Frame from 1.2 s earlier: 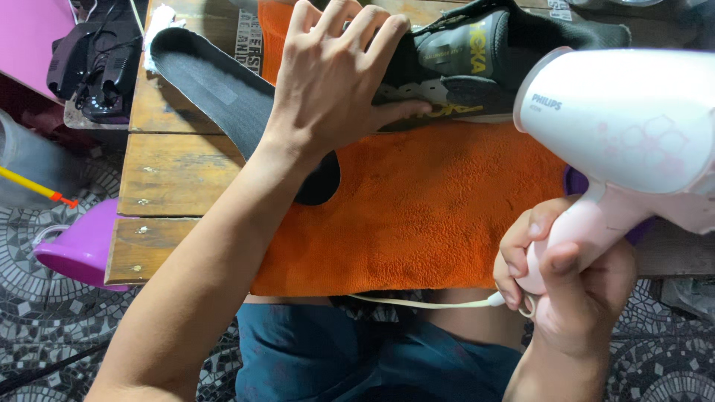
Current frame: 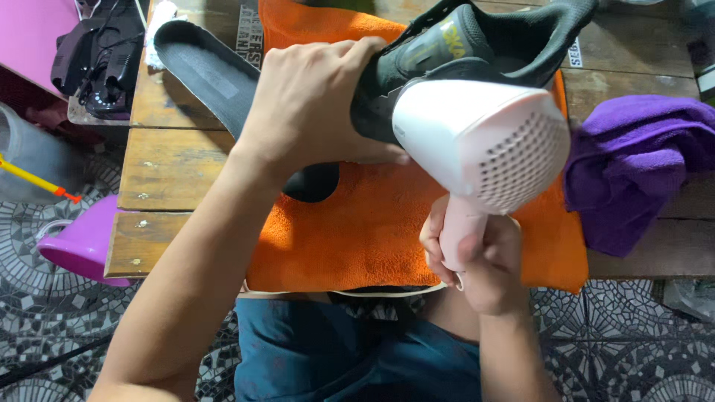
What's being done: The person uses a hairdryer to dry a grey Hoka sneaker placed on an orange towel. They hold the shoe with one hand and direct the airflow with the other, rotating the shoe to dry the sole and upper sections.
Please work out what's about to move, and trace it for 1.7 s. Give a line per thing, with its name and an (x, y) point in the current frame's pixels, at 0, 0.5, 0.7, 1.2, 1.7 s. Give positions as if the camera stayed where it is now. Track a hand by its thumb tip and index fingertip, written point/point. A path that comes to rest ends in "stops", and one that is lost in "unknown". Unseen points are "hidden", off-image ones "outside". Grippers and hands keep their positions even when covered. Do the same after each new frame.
white and pink hairdryer: (478, 156) (451, 178) (470, 171) (485, 168) (467, 168)
grey Hoka sneaker: (447, 61) (438, 78) stops
left hand: (410, 163)/(366, 66) (390, 144)/(366, 89) (393, 140)/(381, 69) (404, 121)/(374, 51) (405, 115)/(376, 45)
right hand: (453, 235)/(434, 234) (450, 257)/(424, 243) (465, 253)/(431, 243) (474, 247)/(437, 241) (454, 245)/(430, 242)

